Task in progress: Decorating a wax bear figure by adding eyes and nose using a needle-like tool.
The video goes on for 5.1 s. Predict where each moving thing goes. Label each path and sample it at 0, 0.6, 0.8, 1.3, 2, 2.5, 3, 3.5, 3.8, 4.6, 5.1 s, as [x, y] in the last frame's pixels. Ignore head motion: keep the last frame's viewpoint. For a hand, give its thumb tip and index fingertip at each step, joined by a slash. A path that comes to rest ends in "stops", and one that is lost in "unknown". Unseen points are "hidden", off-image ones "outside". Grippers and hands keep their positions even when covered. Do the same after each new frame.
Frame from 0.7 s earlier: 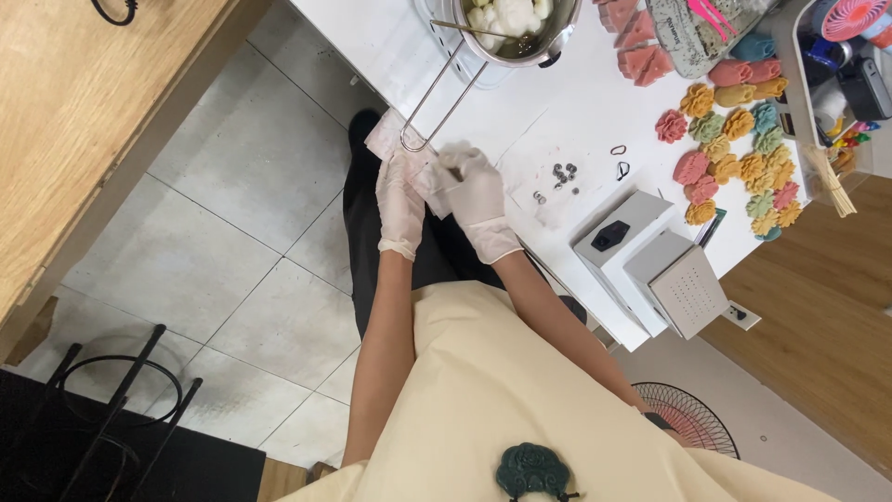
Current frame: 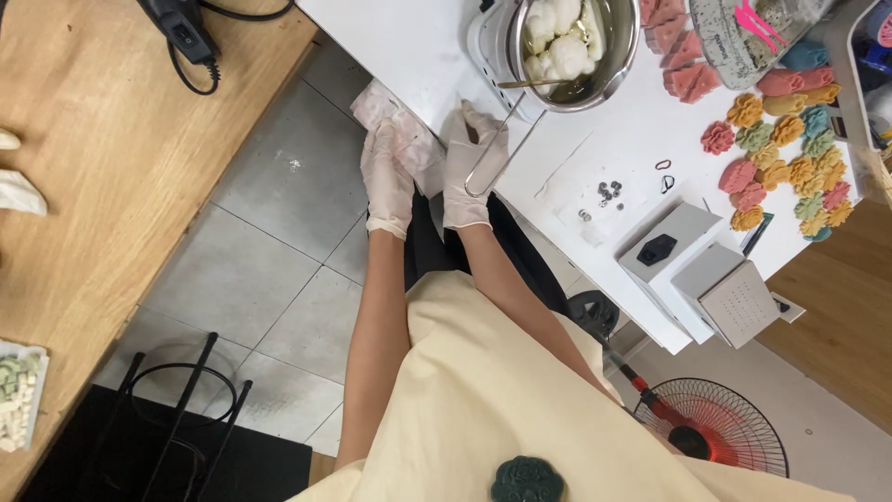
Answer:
pink-stained white tissue: [400, 135] [390, 127] [376, 104] [399, 145] [439, 283] [729, 254] [751, 255] [745, 224] [752, 231] [752, 276] [775, 297]
small pale pointed scraper piece: [467, 107] [422, 89] [405, 82] [512, 126] [629, 174] hidden hidden hidden hidden hidden [678, 192]
left hand: [386, 124]/[391, 112] [369, 115]/[375, 106] [376, 113]/[384, 107] [395, 145]/[401, 136] [417, 272]/[421, 228] [739, 231]/[767, 207] [744, 225]/[759, 214] [707, 214]/[723, 204] [712, 214]/[725, 218] [747, 273]/[748, 232] [798, 278]/[793, 264]
right hand: [460, 121]/[463, 111] [482, 104]/[485, 107] [417, 98]/[420, 96] [425, 166]/[433, 169] [616, 170]/[614, 159] [739, 277]/[819, 264] [744, 300]/[769, 285] [757, 258]/[765, 257] [769, 258]/[796, 252] [764, 293]/[791, 280] [748, 326]/[780, 312]

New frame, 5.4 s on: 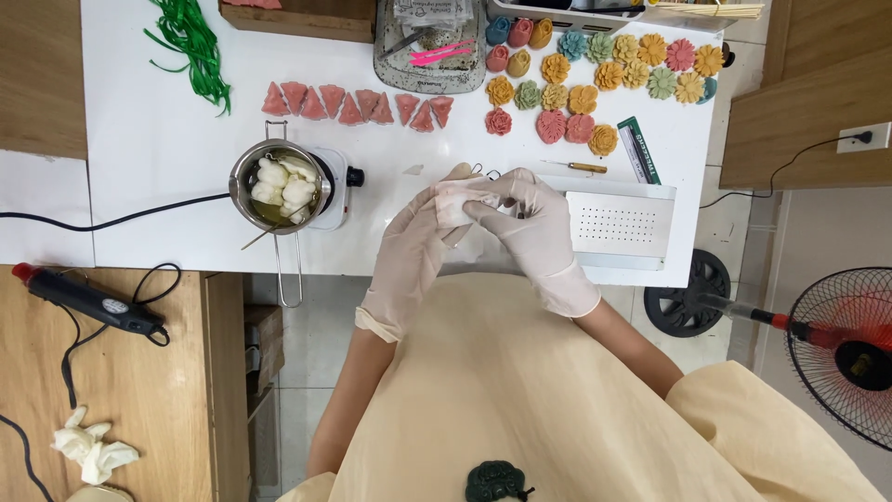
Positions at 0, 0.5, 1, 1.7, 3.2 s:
pink-stained white tissue: [461, 202] [446, 196] [435, 222] [438, 231] [366, 159]
left hand: [438, 202]/[460, 177] [433, 201]/[438, 182] [423, 225]/[430, 211] [432, 234]/[431, 232] [245, 235]/[259, 207]
right hand: [472, 213]/[474, 194] [452, 194]/[467, 183] [443, 201]/[432, 214] [433, 221]/[437, 234] [377, 140]/[384, 148]

